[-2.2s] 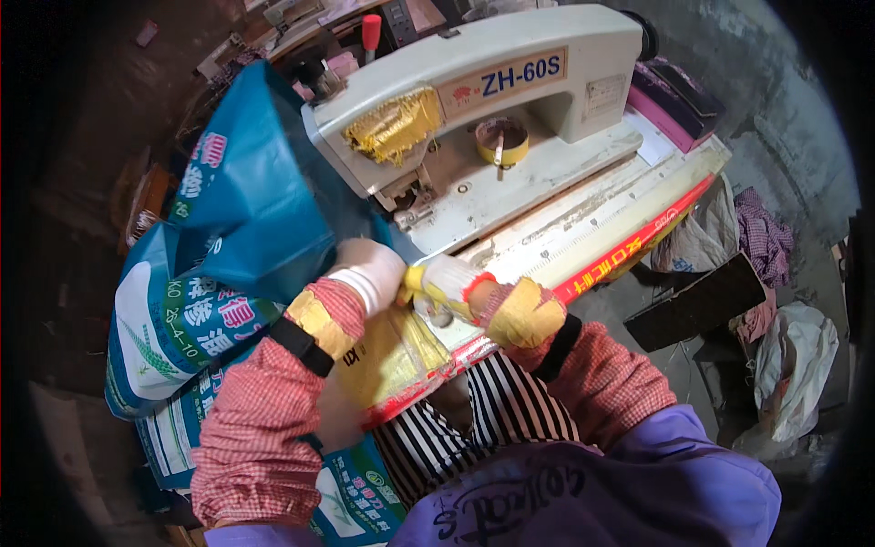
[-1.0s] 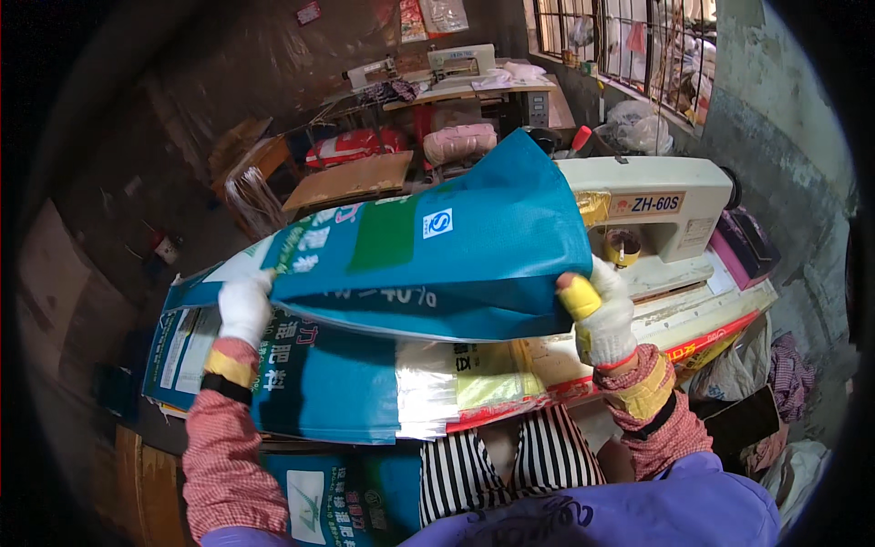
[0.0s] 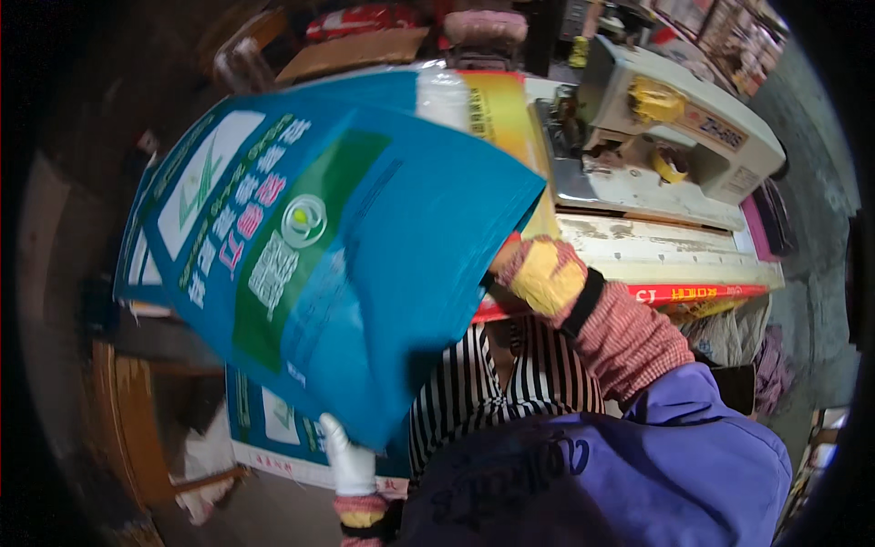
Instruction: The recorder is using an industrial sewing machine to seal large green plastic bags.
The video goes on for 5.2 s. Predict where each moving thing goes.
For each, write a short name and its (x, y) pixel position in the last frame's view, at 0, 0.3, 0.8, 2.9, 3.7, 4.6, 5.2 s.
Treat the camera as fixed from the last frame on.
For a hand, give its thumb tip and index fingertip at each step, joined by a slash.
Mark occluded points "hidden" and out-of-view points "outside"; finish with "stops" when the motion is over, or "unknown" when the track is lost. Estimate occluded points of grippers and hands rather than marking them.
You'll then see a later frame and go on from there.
teal printed plastic bag with clear liner: (314, 246) (294, 278) (298, 281) (276, 387) (310, 411) (319, 398) (329, 392)
left hand: (338, 414)/(332, 401) (321, 434)/(313, 416) (317, 465)/(322, 445) (384, 470)/(382, 471) (394, 470)/(392, 468) (366, 434)/(360, 431) (357, 435)/(355, 430)
right hand: (456, 224)/(458, 212) (455, 244)/(452, 230) (438, 212)/(434, 202) (438, 374)/(424, 359) (412, 369)/(400, 352) (630, 545)/outside (638, 527)/(622, 533)

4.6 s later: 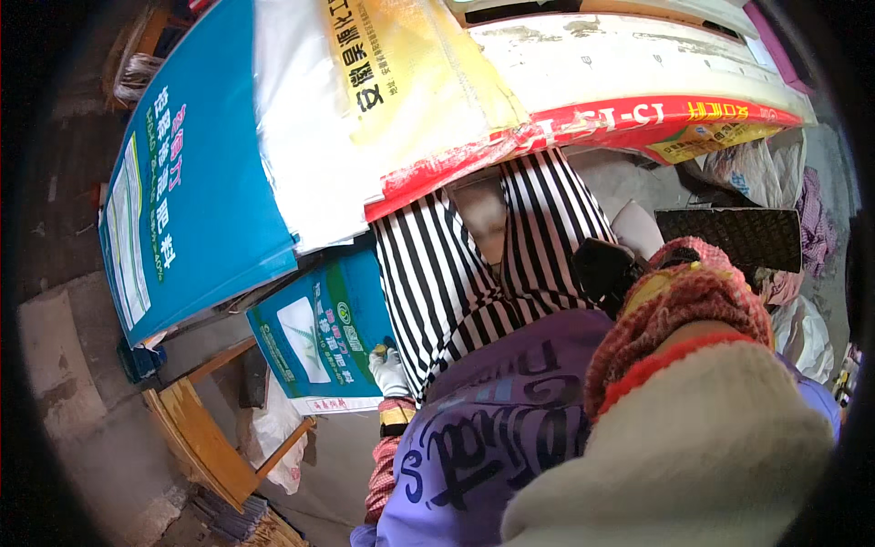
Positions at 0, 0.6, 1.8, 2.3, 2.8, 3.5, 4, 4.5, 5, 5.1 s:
teal printed plastic bag with clear liner: (325, 335) (327, 329) (327, 388) stops
teal printed plastic bag with clear liner: (191, 185) (191, 185) (173, 178) (153, 166) (166, 182) (202, 202) (192, 179) (247, 155) (255, 154) (256, 168)
left hand: (389, 349)/(384, 348) (377, 357)/(374, 352) (285, 197)/(276, 191) (97, 219)/(106, 222) (144, 412)/(144, 380) (192, 19)/(199, 4) unknown
right hand: outside outside (272, 118)/(321, 104) (303, 93)/(324, 89) outside/(242, 19) (155, 133)/(182, 112) (308, 273)/(314, 258) (472, 51)/outside (408, 96)/(410, 87) (371, 85)/(370, 73)

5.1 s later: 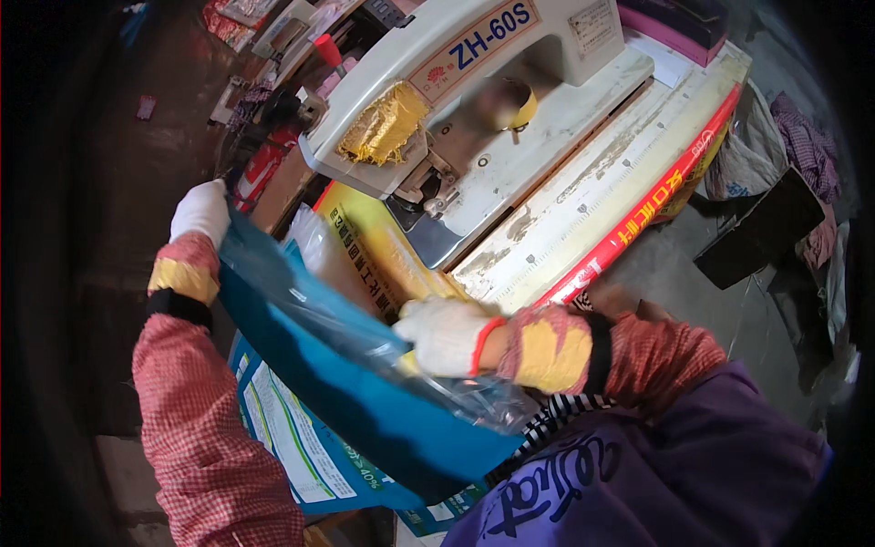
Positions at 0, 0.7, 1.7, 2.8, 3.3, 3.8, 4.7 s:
teal printed plastic bag with clear liner: (355, 383) (444, 350) (385, 289) (374, 286) (356, 303) (352, 337) (360, 340)
left hand: (222, 202)/(220, 196) (379, 212)/(391, 195) (316, 163)/(314, 153) (387, 348)/(393, 351) (422, 333)/(379, 338) (492, 492)/(483, 486) (508, 499)/(502, 491)
right hand: (405, 355)/(403, 338) (561, 350)/(546, 337) (438, 255)/(436, 254) (439, 250)/(432, 242) (428, 242)/(427, 238) (420, 287)/(411, 271) (427, 275)/(451, 256)

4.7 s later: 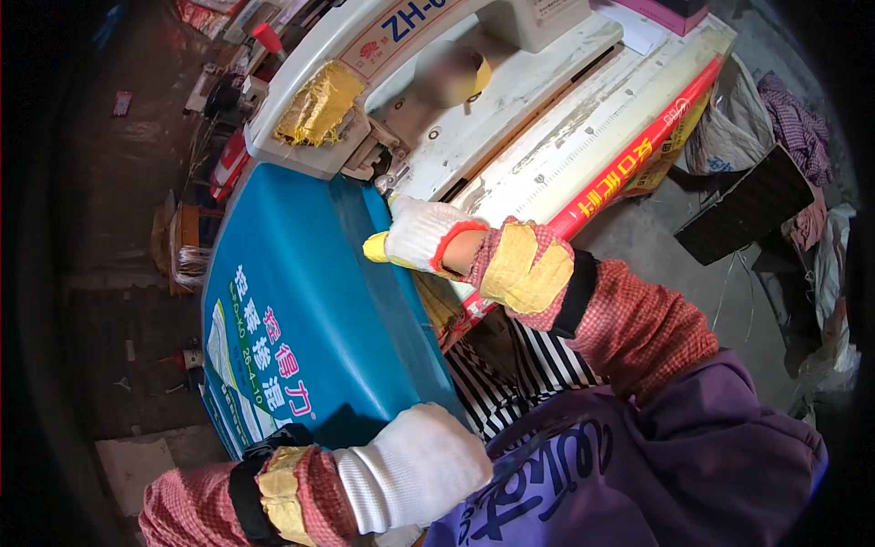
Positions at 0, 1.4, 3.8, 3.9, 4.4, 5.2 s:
teal printed plastic bag with clear liner: (308, 321) (287, 265) (290, 302) (282, 298) (243, 246) (176, 323)
left hand: (462, 483)/(454, 475) (298, 299)/(266, 277) (404, 287)/(412, 264) (420, 301)/(424, 280) (387, 249)/(386, 254) (209, 435)/(167, 419)
right hand: (378, 253)/(404, 232) (330, 281)/(307, 260) (410, 238)/(426, 240) (411, 248)/(429, 242) (399, 260)/(407, 271) (309, 353)/(300, 336)

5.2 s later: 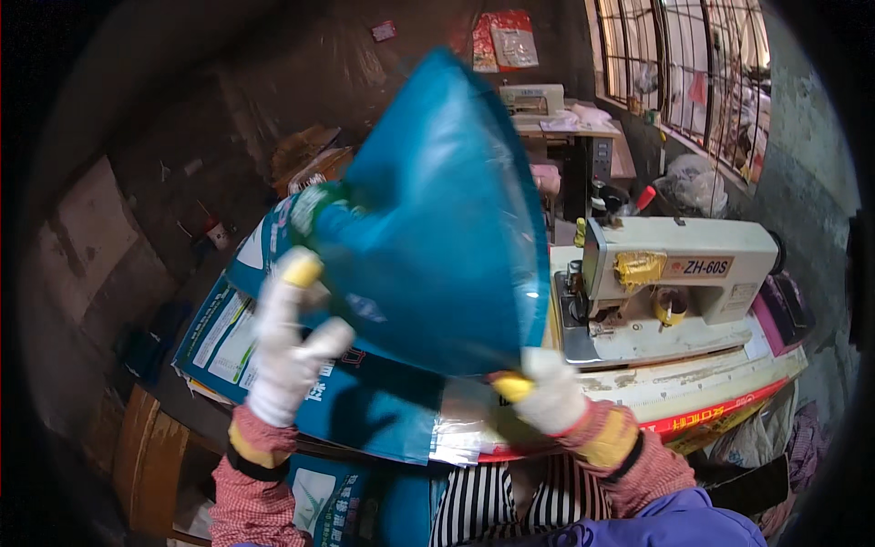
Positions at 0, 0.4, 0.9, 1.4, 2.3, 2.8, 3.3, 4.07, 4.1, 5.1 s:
teal printed plastic bag with clear liner: (410, 239) (464, 253) (395, 366) (331, 418) (374, 405) (358, 389) (379, 404) (385, 399) (384, 399) (332, 488)
left hand: (350, 338)/(325, 275) (333, 273)/(333, 266) (280, 406)/(278, 389) (278, 406)/(276, 394) (264, 488)/(284, 478) (305, 494)/(309, 495) (324, 538)/(334, 533) outside outside outside
right hand: (499, 378)/(503, 362) (616, 365)/(622, 339) (560, 392)/(560, 346) (414, 363)/(386, 310) (517, 406)/(502, 376) (481, 367)/(477, 352) (483, 456)/(474, 425) (470, 406)/(469, 393) (470, 407)/(468, 394) (460, 493)/(446, 480)

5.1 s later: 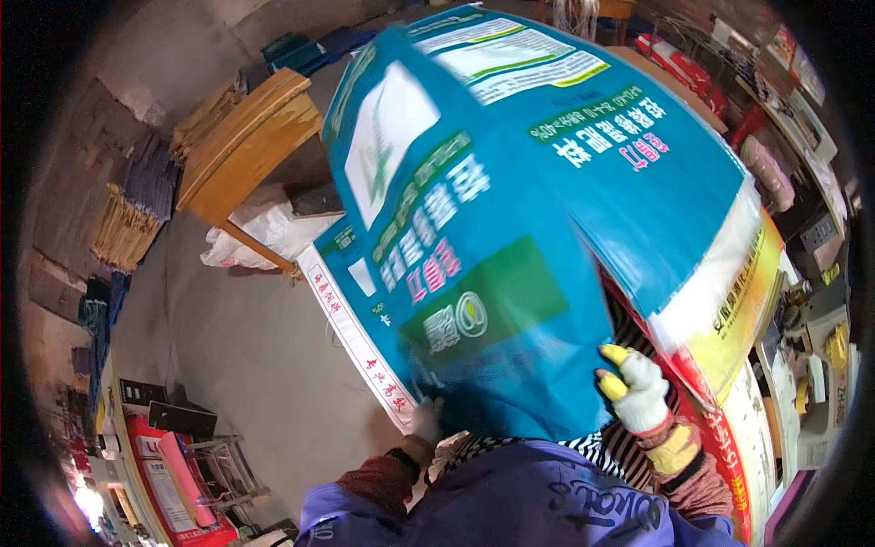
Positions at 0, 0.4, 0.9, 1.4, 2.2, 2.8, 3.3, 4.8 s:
teal printed plastic bag with clear liner: (458, 260) (417, 296) (424, 300) (427, 309) (431, 308) stops
teal printed plastic bag with clear liner: (608, 144) (608, 144) (608, 144) (608, 144) (608, 144) (608, 144) (608, 144) (630, 127)
left hand: (443, 403)/(437, 405) (423, 432)/(420, 428) (427, 392)/(415, 394) (410, 387)/(419, 386) (393, 383)/(418, 385) (417, 383)/(423, 388) (432, 393)/(430, 397) (705, 264)/(701, 245)
right hand: (604, 369)/(608, 346) (555, 298)/(548, 301) (572, 322)/(571, 318) (574, 337)/(570, 323) (572, 339)/(572, 326) (574, 344)/(572, 331) (568, 348)/(565, 333) (700, 244)/(699, 248)

